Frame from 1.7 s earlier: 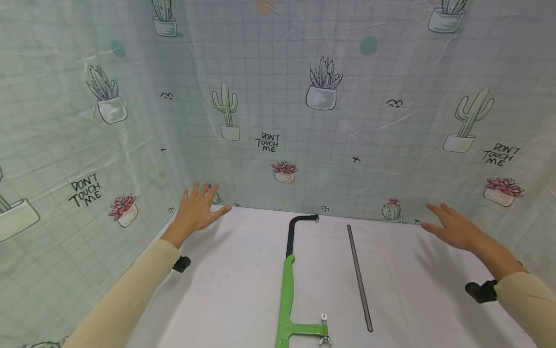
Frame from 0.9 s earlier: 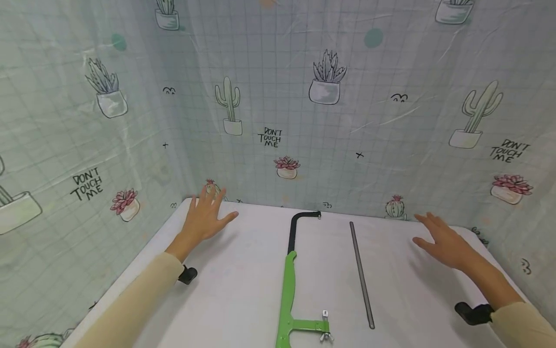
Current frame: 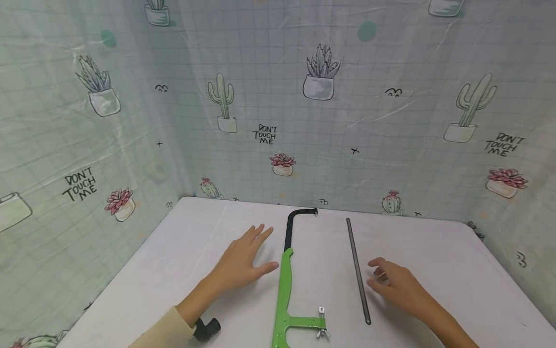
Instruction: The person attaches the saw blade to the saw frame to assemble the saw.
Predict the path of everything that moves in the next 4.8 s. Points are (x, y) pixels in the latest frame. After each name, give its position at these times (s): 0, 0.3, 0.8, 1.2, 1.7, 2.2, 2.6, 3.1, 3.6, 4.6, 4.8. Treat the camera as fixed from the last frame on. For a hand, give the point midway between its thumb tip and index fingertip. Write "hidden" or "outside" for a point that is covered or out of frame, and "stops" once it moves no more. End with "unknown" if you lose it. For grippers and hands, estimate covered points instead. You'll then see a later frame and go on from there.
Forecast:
gray metal saw blade: (358, 271) (358, 271) (358, 271) (358, 271) (357, 270) (353, 268) (348, 263) (341, 263) (335, 262) (328, 262) (326, 263)
left hand: (273, 247) (291, 285) (298, 324) (297, 326) (300, 325) (303, 326) (305, 326) (304, 324) (302, 318) (301, 325) (302, 325)
right hand: (366, 276) (362, 276) (356, 280) (355, 279) (357, 275) (352, 273) (346, 271) (341, 267) (334, 270) (329, 271) (328, 272)

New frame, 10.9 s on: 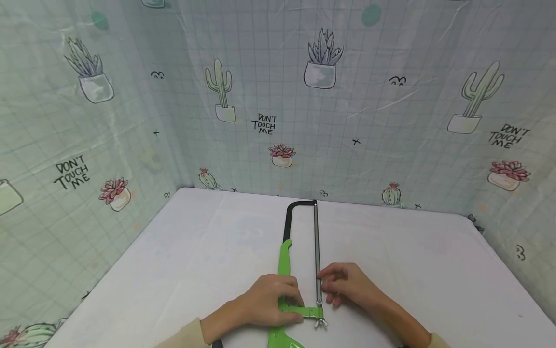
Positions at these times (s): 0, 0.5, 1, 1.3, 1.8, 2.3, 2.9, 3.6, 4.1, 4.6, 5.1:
right hand: (319, 284) (319, 285) (319, 284) (319, 284) (319, 286) (322, 303) (322, 322) (323, 327) stops

